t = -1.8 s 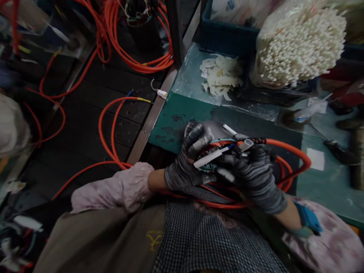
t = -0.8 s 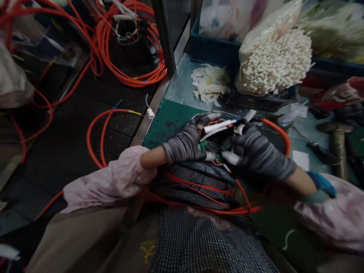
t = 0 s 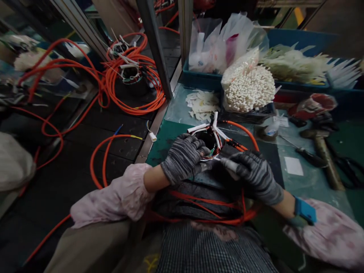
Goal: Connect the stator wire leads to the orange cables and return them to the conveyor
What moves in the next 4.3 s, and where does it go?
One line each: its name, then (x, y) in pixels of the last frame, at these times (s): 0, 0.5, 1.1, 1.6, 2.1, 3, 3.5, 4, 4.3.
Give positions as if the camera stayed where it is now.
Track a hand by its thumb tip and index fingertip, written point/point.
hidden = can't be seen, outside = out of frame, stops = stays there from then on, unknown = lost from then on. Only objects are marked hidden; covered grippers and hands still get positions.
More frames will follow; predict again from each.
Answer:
right hand: (227, 165)/(219, 161) (219, 157)/(211, 155) (243, 111)/(255, 108) (258, 147)/(260, 135) unknown

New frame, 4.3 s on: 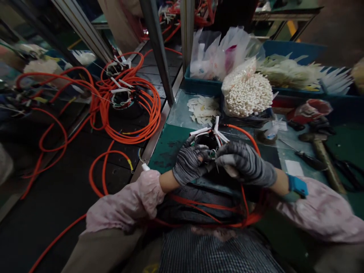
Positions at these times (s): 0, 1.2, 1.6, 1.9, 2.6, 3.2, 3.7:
white cable tie: (216, 162) (233, 143) stops
white cable tie: hidden hidden hidden hidden (214, 177) (205, 164) (205, 166)
left hand: (213, 162)/(210, 157) (193, 153)/(196, 153) (194, 164)/(197, 155) (200, 160)/(197, 158) (203, 166)/(202, 159) (204, 170)/(205, 161) (204, 169)/(204, 160)
right hand: (218, 164)/(211, 166) (194, 135)/(191, 132) (229, 107)/(228, 107) (235, 111)/(237, 110) (241, 188)/(221, 194) (207, 162)/(207, 154) (208, 156)/(205, 154)

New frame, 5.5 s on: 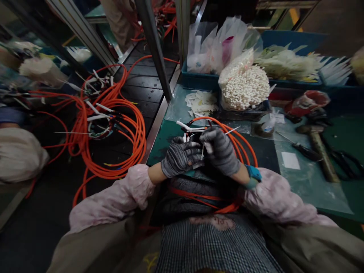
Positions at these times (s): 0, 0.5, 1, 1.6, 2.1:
stator with orange cables: (198, 146) (201, 146) (201, 145) (211, 170) (215, 168)
white cable tie: (203, 150) (204, 162) stops
small plastic glue bottle: (268, 125) (272, 123) (265, 145) (225, 188) (235, 184)
left hand: (199, 162)/(203, 158) (190, 142)/(194, 138) (199, 133)/(198, 131) (207, 170)/(209, 151) (214, 169)/(216, 150)
right hand: (199, 145)/(197, 150) (270, 126)/(275, 126) (259, 151)/(256, 147) (220, 191)/(218, 180) (231, 186)/(229, 178)

